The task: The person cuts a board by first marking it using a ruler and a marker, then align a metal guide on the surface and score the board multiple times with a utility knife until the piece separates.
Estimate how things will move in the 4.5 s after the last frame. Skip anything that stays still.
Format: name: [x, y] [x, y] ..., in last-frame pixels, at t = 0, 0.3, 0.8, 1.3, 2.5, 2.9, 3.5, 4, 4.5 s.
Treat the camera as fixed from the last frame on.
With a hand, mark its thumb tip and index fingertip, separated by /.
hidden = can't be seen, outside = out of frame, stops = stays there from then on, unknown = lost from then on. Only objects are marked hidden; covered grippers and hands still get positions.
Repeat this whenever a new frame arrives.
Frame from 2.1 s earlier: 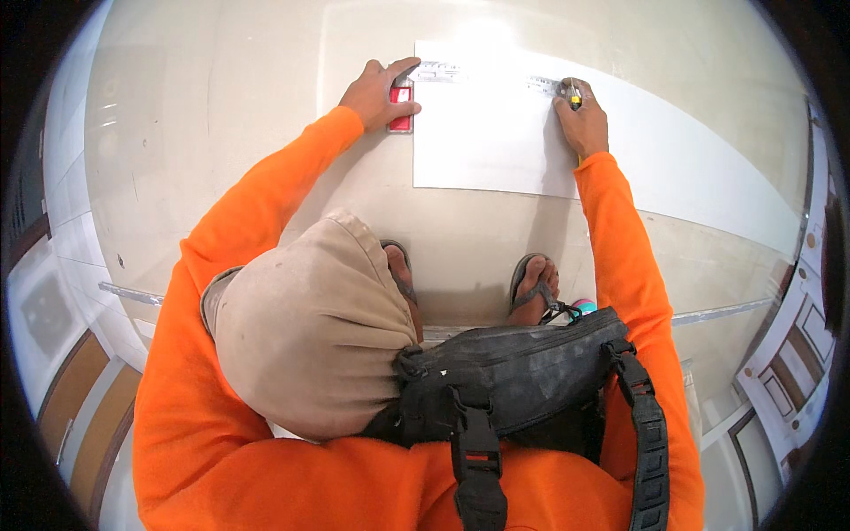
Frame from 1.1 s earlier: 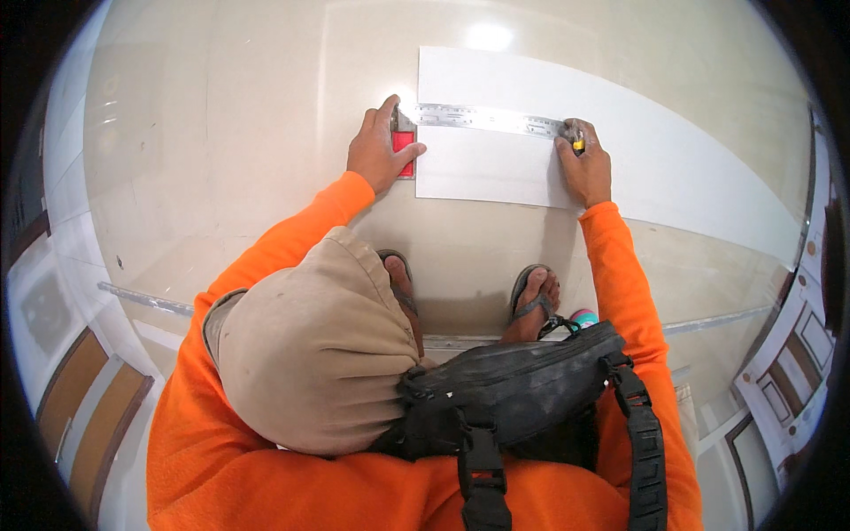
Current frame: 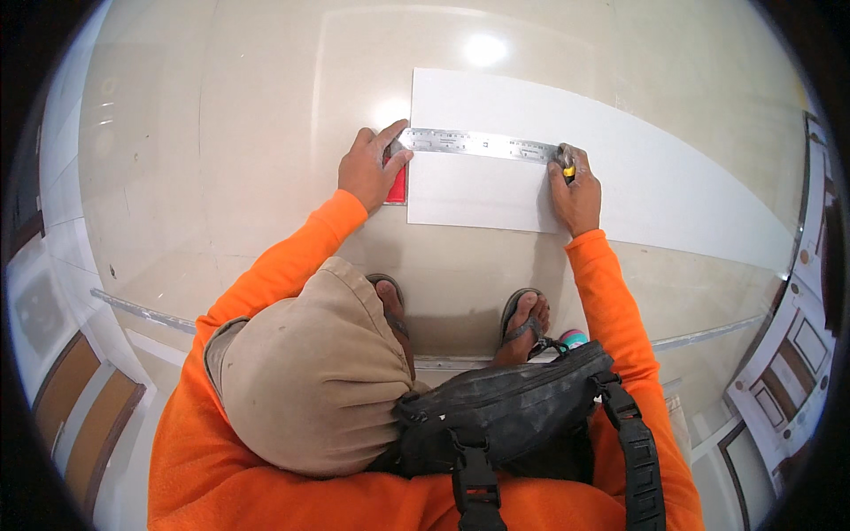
yellow and black utility knife: [567, 169] [567, 168] [569, 170] [568, 169] [571, 169] [573, 168] [569, 167] [571, 166] [551, 146]
left hand: [407, 154]/[402, 125] [408, 153]/[404, 124] [408, 152]/[409, 125] [409, 155]/[399, 126] [409, 153]/[405, 130] [410, 152]/[405, 129] [415, 162]/[407, 126] [419, 174]/[437, 142] [410, 181]/[435, 141]
right hand: [556, 166]/[565, 150] [556, 164]/[566, 149] [557, 164]/[567, 149] [556, 165]/[566, 151] [556, 166]/[567, 152] [556, 165]/[567, 152] [555, 164]/[565, 152] [555, 164]/[566, 151] [528, 123]/[520, 118]

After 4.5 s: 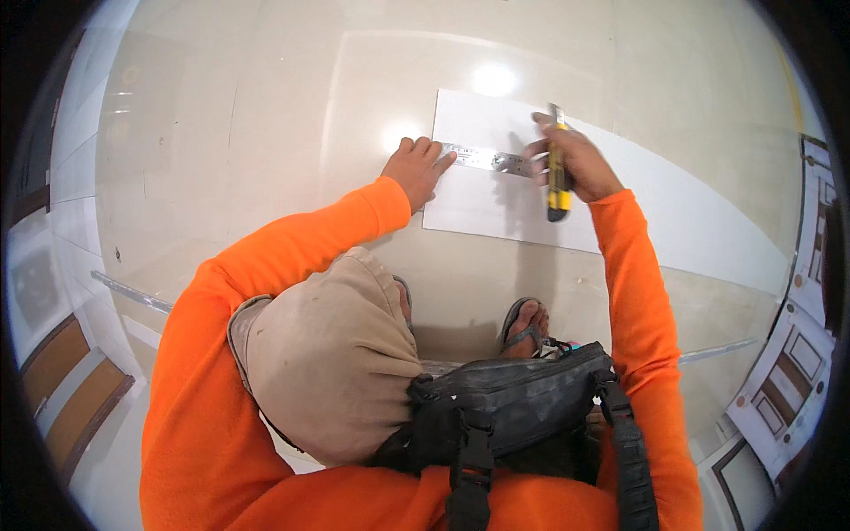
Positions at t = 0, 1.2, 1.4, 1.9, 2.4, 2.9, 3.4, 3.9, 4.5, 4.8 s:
steel try square with red handle: [464, 157] [436, 150] [434, 150] [444, 150] [449, 153] [464, 159] [467, 161] [460, 160] [622, 302] [616, 437]
yellow and black utility knife: [558, 163] [464, 149] [455, 148] [464, 149] [482, 153] [534, 163] [691, 228] [604, 339] [646, 298] [621, 293]
left hand: [429, 189]/[454, 155] [460, 217]/[453, 170] [464, 220]/[448, 175] [464, 221]/[450, 170] [459, 220]/[462, 159] [459, 221]/[461, 158] [452, 218]/[454, 160] [418, 169]/[410, 151] [607, 275]/[604, 262] [505, 239]/[503, 231]
right hand: [539, 142]/[532, 138] [470, 154]/[467, 144] [464, 154]/[464, 144] [470, 154]/[468, 145] [495, 159]/[489, 150] [540, 168]/[537, 158] [684, 235]/[691, 231] [598, 346]/[606, 345] [627, 302]/[626, 303] [603, 412]/[607, 414]

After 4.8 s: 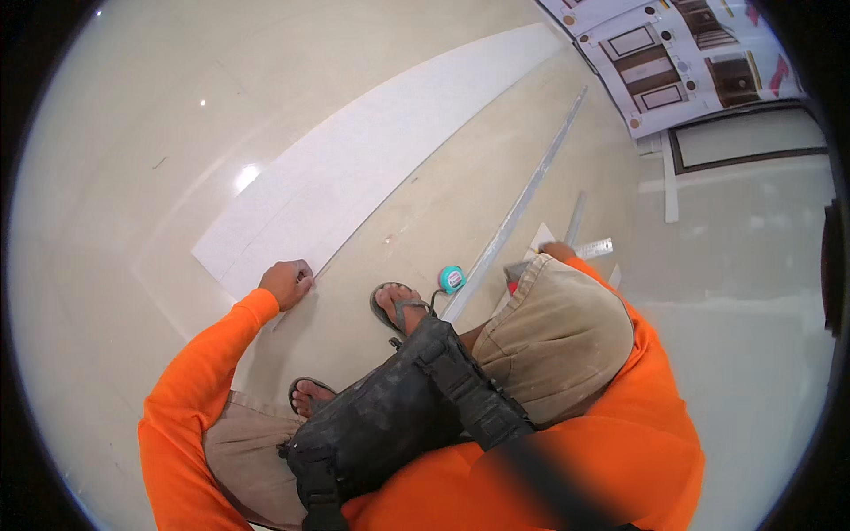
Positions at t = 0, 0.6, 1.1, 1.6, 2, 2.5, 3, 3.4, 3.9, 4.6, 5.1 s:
steel try square with red handle: [560, 256] [543, 267] [529, 275] [529, 275] [529, 275] [529, 275] [529, 275] [529, 275] hidden hidden hidden
yellow and black utility knife: [411, 199] [396, 230] [354, 287] [446, 216] [363, 246] [344, 322] [393, 278] [448, 255] [459, 234] [470, 212] [432, 184]
long white board: [392, 135] [409, 119] [390, 147] [295, 222] [250, 236] [232, 247] [279, 238] [252, 275] [358, 280] stops
long silver metal guide: [461, 297] [461, 297] [461, 297] [461, 297] [461, 297] [461, 297] [461, 297] [461, 297] [461, 297] [404, 443] [298, 414]
left hand: [312, 278]/[307, 275] [247, 187]/[239, 173] [246, 191]/[242, 204] [103, 404]/[84, 395] [190, 220]/[173, 209] [162, 271]/[140, 272] [232, 250]/[207, 250] [204, 347]/[188, 341] [364, 469]/[350, 474] [317, 461]/[299, 459] [254, 428]/[231, 423]
right hand: [536, 258]/[541, 255] [377, 209]/[376, 217] [346, 262]/[343, 269] [449, 225]/[453, 225] [363, 255]/[369, 252] [318, 321]/[324, 330] [392, 292]/[391, 275] [452, 276]/[443, 246] [488, 220]/[478, 211] [477, 223]/[466, 212] [450, 189]/[442, 175]

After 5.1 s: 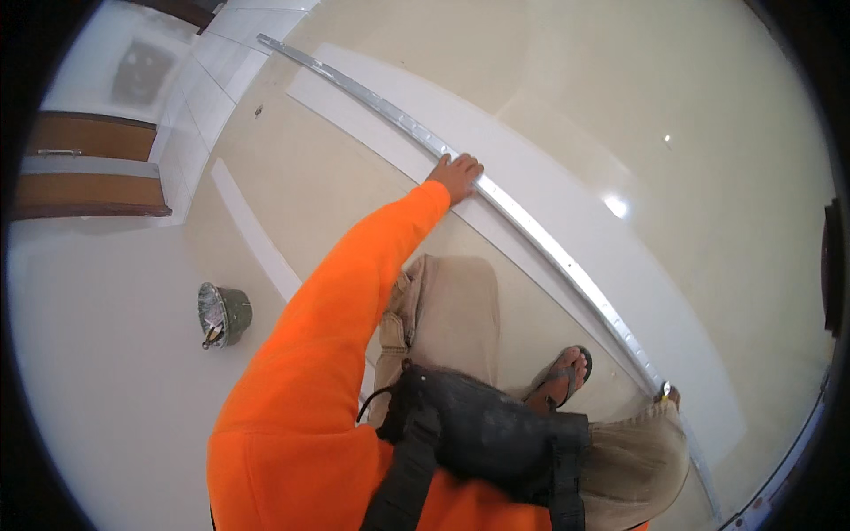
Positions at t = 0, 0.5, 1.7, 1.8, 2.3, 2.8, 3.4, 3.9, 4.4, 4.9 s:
yellow and black utility knife: [665, 390] [643, 366] [669, 373] [669, 374] [668, 375] [669, 374] [670, 376] [668, 377] [673, 382] [677, 386]
long silver metal guide: [545, 242] [634, 263] [747, 307] [749, 303] [753, 282] [754, 277] [753, 277] [755, 269] [653, 203] [534, 178]
left hand: [472, 192]/[479, 168] [441, 196]/[437, 161] [437, 190]/[447, 165] [437, 190]/[447, 165] [437, 191]/[447, 166] [436, 192]/[446, 167] [437, 192]/[446, 168] [438, 193]/[447, 168] [450, 221]/[435, 189] [442, 197]/[454, 176]
right hand: [661, 408]/[672, 399] [638, 369]/[650, 361] [661, 373]/[679, 365] [660, 374]/[678, 365] [660, 375]/[677, 366] [661, 375]/[679, 366] [661, 375]/[679, 366] [660, 377]/[678, 367] [667, 384]/[680, 371] [671, 388]/[685, 373]

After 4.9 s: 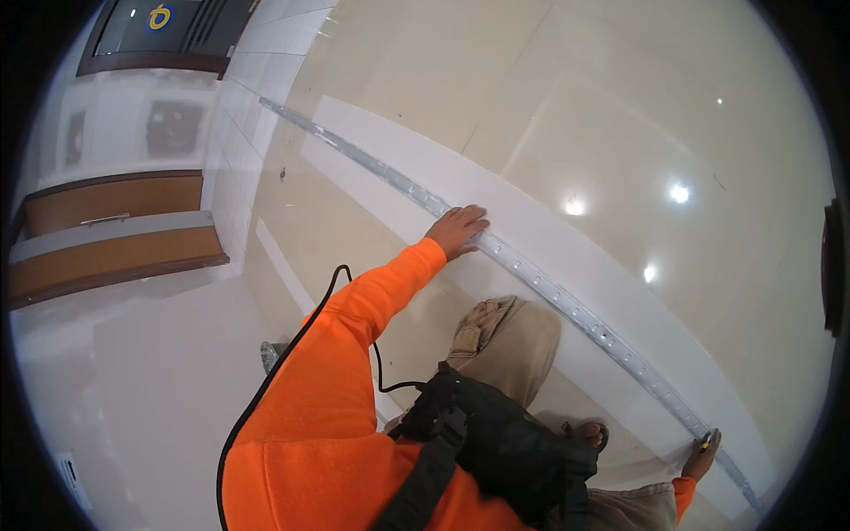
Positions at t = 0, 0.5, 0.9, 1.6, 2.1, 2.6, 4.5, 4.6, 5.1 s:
long silver metal guide: [545, 284] [545, 284] [542, 284] [544, 285] [542, 285] [545, 286] [644, 373] stops
left hand: [474, 248]/[486, 224] [477, 244]/[488, 222] [477, 246]/[489, 224] [474, 245]/[487, 223] [474, 246]/[487, 225] [478, 247]/[491, 223] [447, 218]/[468, 199] stops

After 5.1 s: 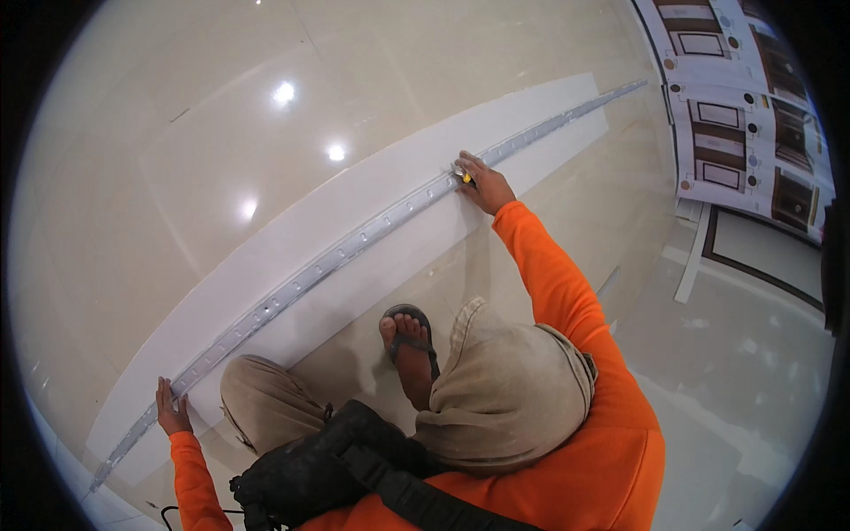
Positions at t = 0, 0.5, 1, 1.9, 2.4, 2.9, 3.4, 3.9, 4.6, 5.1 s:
yellow and black utility knife: [466, 178] [466, 178] hidden hidden [472, 180] [431, 188] [445, 177] hidden hidden [120, 272]
long silver metal guide: [356, 243] [354, 245] [355, 245] [355, 247] [354, 249] [234, 336] [217, 367] [205, 380] [171, 414] [162, 422]

